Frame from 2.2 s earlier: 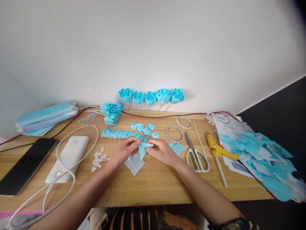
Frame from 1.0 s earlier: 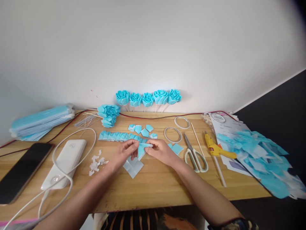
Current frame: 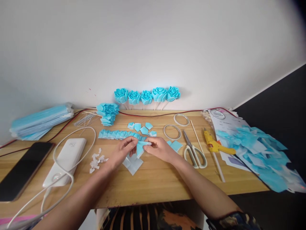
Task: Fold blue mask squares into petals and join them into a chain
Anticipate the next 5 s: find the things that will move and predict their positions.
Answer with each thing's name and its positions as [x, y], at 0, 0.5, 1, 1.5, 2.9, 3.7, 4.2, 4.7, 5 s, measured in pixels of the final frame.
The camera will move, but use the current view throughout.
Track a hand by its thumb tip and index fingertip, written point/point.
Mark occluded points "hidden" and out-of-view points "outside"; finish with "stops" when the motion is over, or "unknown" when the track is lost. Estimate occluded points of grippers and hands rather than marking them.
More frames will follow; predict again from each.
blue mask fabric square: [141, 148] [143, 148] [144, 145] [144, 141] [143, 142] [140, 145] [138, 145] [140, 144] [142, 144]
right hand: [144, 147]/[147, 150] [145, 146]/[150, 150] [146, 145]/[151, 149] [147, 141]/[152, 145] [149, 140]/[149, 140] [144, 145]/[142, 147] [145, 145]/[142, 145] [143, 143]/[141, 129] [145, 143]/[142, 130]

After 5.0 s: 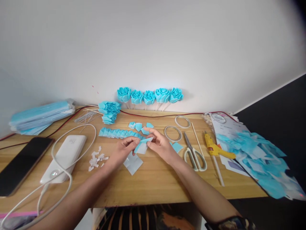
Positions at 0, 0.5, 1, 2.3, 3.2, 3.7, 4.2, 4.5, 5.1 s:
blue mask fabric square: [143, 144] [143, 146] [141, 138] [143, 138] [144, 140] stops
right hand: [147, 143]/[144, 130] [148, 145]/[143, 130] [152, 141]/[148, 127] [146, 141]/[147, 139] [147, 142]/[145, 132] stops

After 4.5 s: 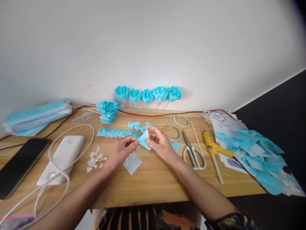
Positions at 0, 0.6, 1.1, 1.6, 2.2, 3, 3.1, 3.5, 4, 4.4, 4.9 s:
left hand: [140, 142]/[137, 147] [140, 141]/[138, 144] [139, 140]/[138, 143] [142, 145]/[139, 145] [143, 146]/[140, 147] [137, 142]/[138, 147] [138, 143]/[138, 149] [138, 143]/[137, 151] [134, 138]/[133, 146] stops
right hand: [146, 141]/[145, 129] [145, 141]/[144, 130] [144, 142]/[142, 130] [143, 145]/[140, 132] [143, 145]/[140, 132] [144, 145]/[142, 130] [144, 145]/[142, 131] [143, 144]/[142, 131] [149, 140]/[143, 131] [143, 145]/[140, 146] [143, 143]/[144, 142]

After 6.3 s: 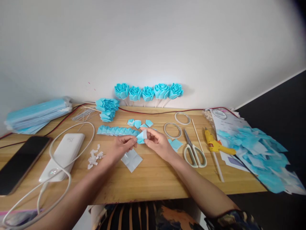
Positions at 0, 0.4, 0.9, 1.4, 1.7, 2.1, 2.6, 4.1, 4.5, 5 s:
blue mask fabric square: [142, 137] [140, 138] [140, 138] [143, 133] [147, 130] [150, 136] [146, 136] [150, 135] [151, 132] [149, 132]
left hand: [138, 139]/[136, 146] [137, 138]/[135, 146] [138, 138]/[136, 147] [145, 140]/[142, 146] [149, 136]/[145, 140] [149, 139]/[144, 142] [148, 140]/[143, 142] [149, 140]/[145, 142] [148, 137]/[146, 139] [144, 132]/[141, 130]
right hand: [144, 140]/[140, 129] [145, 141]/[145, 140] [145, 140]/[142, 141] [148, 137]/[147, 135] [150, 135]/[152, 123] [158, 127]/[153, 120] [152, 135]/[150, 136] [158, 128]/[154, 118] [155, 131]/[152, 119] [155, 131]/[153, 119]

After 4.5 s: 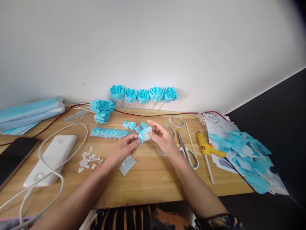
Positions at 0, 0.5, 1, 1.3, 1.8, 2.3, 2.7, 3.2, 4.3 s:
left hand: [142, 140]/[140, 142] [138, 134]/[135, 133] [135, 134]/[133, 137] [135, 133]/[134, 137] [136, 134]/[134, 136] [136, 134]/[134, 136] [136, 134]/[134, 137] [131, 130]/[132, 130] [137, 136]/[136, 140]
right hand: [149, 133]/[147, 122] [149, 133]/[147, 121] [153, 129]/[149, 121] [150, 132]/[148, 121] [151, 131]/[149, 122] [152, 129]/[149, 123] [152, 128]/[150, 127] [152, 129]/[151, 130] [151, 129]/[148, 131]

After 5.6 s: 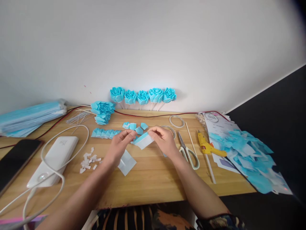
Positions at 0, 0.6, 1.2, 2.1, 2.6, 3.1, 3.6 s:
blue mask fabric square: [143, 141] [140, 142] [142, 137] [134, 134] [136, 132] stops
left hand: [135, 132]/[136, 136] [141, 141]/[141, 143] [134, 131]/[136, 130] [131, 130]/[130, 134] [131, 130]/[132, 133] [134, 134]/[133, 132] [134, 133]/[134, 132]
right hand: [149, 132]/[148, 135] [145, 137]/[145, 131] [151, 131]/[150, 133] [142, 145]/[135, 138] [141, 141]/[136, 143] [139, 141]/[138, 143] [142, 136]/[144, 137]

